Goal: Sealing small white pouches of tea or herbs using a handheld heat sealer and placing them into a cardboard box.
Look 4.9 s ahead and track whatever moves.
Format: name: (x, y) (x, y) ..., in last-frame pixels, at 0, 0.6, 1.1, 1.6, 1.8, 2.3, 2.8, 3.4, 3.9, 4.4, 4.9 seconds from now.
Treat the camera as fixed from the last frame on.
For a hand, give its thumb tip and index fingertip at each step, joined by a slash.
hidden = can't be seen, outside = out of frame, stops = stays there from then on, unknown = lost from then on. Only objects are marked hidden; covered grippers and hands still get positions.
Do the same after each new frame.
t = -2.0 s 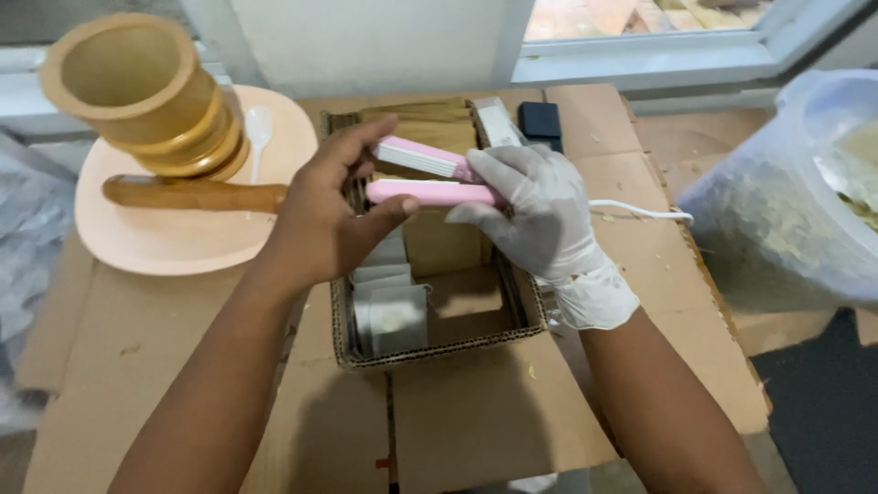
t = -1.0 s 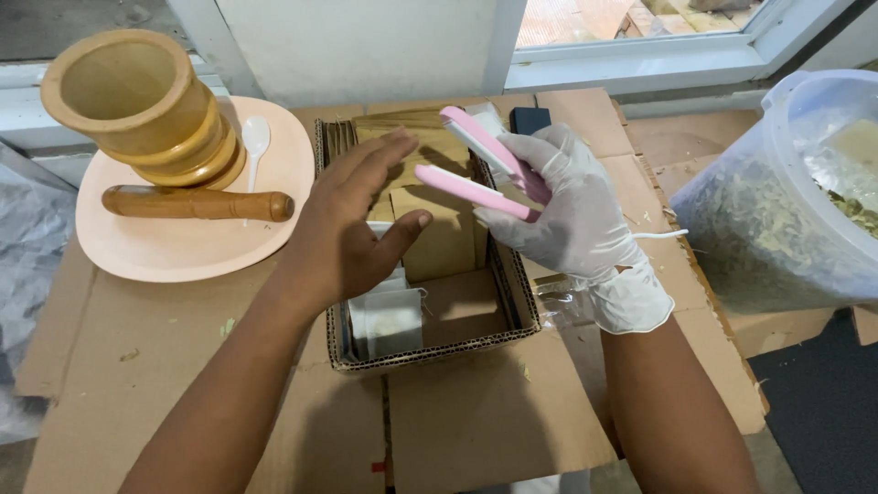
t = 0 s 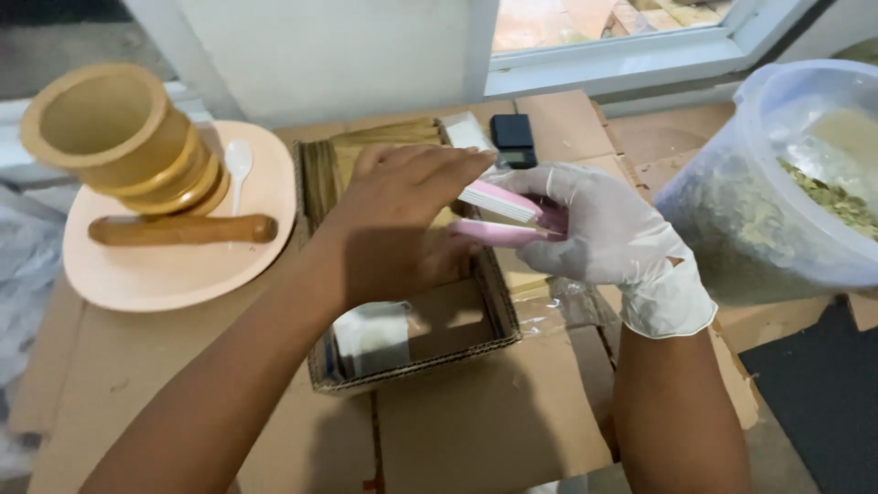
pink handheld heat sealer: (519, 221) (605, 188) (604, 203) (599, 206) (598, 205) (603, 222) (608, 239) stops
brown kraft paper pouch: (425, 250) (425, 250) (425, 250) (425, 250) (425, 250) (425, 250) (425, 250) (425, 250) (418, 238) (419, 229) (405, 220)
left hand: (472, 240)/(490, 161) (565, 191)/(579, 170) (560, 186)/(565, 191) (556, 197)/(561, 195) (553, 203)/(562, 193) (543, 199)/(550, 171) (406, 240)/(401, 197) (385, 235)/(378, 191) (383, 237)/(382, 199) (387, 229)/(392, 225) (371, 213)/(379, 211)
right hand: (532, 247)/(486, 198) (594, 217)/(608, 192) (583, 232)/(603, 213) (577, 232)/(596, 210) (575, 229)/(593, 207) (556, 177)/(557, 143) (452, 216)/(444, 181) (427, 261)/(415, 220) (427, 233)/(420, 208) (437, 220)/(437, 204) (438, 219)/(440, 208)

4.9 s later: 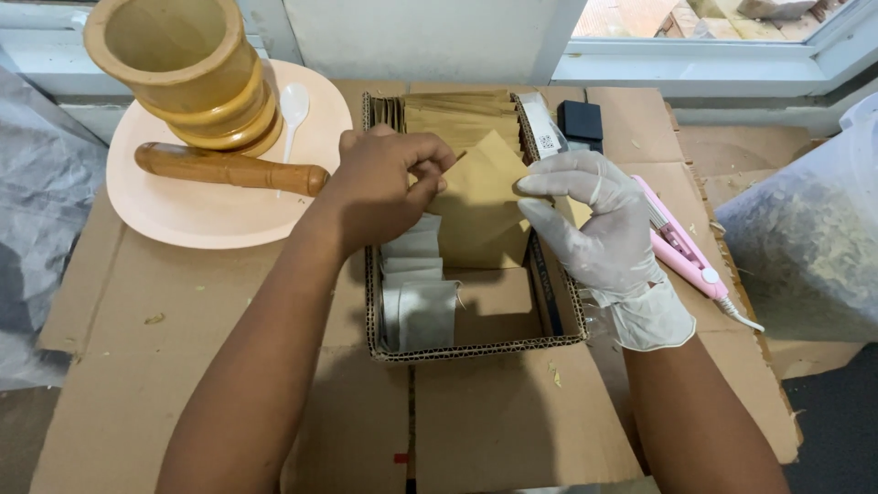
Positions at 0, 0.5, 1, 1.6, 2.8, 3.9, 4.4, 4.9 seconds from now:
brown kraft paper pouch: (480, 195) (484, 222) (492, 230) (480, 237) stops
left hand: (441, 183)/(449, 181) (453, 200)/(461, 200) (473, 201)/(459, 212) (471, 208)/(464, 204) (409, 201)/(410, 187) (400, 218)/(390, 227) (403, 219)/(401, 234) (384, 220)/(395, 225)
right hand: (519, 199)/(524, 188) (508, 210)/(513, 165) (513, 216)/(512, 181) (514, 212)/(514, 195) (518, 221)/(511, 210) (479, 232)/(473, 217) (436, 233)/(428, 212) (435, 235)/(428, 217)

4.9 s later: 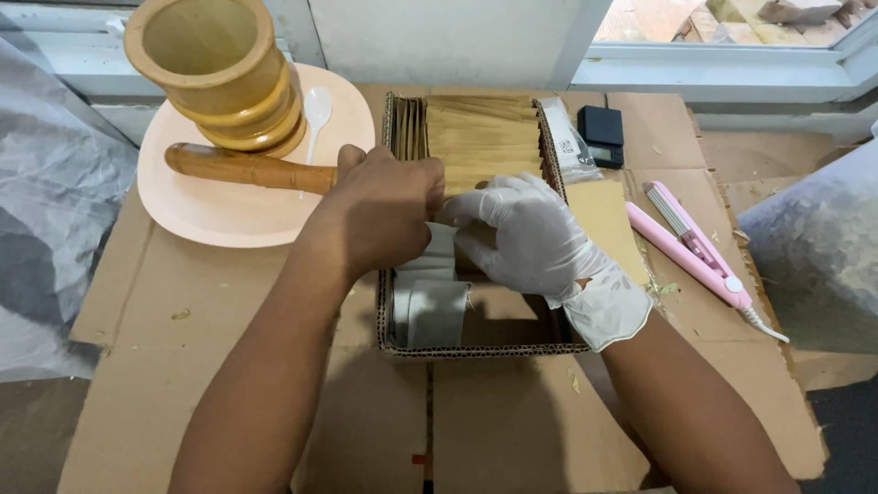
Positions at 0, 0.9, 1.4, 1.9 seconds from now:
small white tea pouch: (438, 243) (496, 235) (499, 244) (500, 246)
left hand: (409, 222)/(420, 227) (493, 224)/(493, 195) (499, 225)/(486, 210) (486, 232)/(488, 208)
right hand: (458, 238)/(451, 220) (524, 212)/(522, 202) (532, 217)/(515, 208) (527, 217)/(520, 202)

